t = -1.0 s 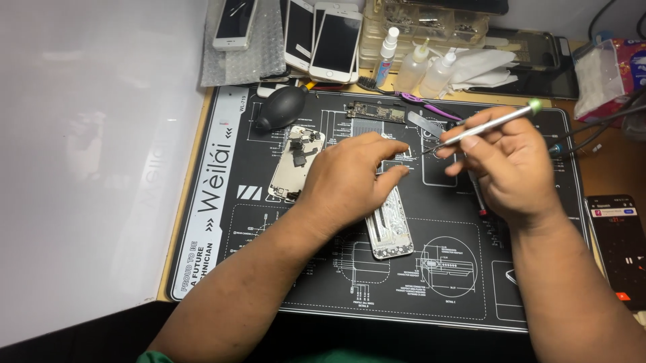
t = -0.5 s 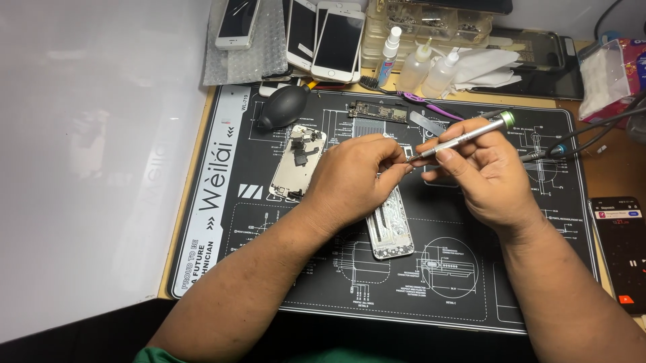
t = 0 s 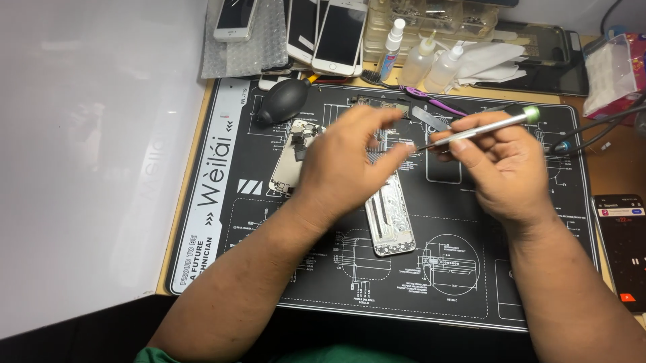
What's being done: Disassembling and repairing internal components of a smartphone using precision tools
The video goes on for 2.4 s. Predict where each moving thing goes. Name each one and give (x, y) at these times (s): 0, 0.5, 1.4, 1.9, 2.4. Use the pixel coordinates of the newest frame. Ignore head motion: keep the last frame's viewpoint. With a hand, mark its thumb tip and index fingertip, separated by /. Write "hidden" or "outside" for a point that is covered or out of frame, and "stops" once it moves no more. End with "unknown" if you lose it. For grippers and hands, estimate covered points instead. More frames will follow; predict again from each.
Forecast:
left hand: (411, 150)/(403, 112) (351, 98)/(367, 78) (352, 91)/(346, 119) (340, 150)/(362, 155) (328, 140)/(352, 130)

